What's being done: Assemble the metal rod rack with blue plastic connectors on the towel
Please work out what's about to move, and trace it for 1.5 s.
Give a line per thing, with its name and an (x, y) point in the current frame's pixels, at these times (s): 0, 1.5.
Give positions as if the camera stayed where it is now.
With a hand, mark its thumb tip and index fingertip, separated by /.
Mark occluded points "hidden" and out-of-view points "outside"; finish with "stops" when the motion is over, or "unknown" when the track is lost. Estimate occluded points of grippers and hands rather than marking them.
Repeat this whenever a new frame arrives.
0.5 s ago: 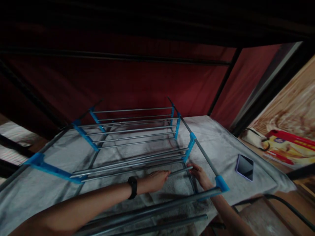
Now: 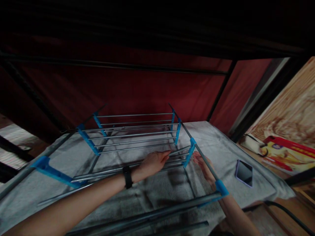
silver metal rod: (129, 169) (134, 157)
right hand: (196, 158)/(194, 155) (194, 143)/(191, 141)

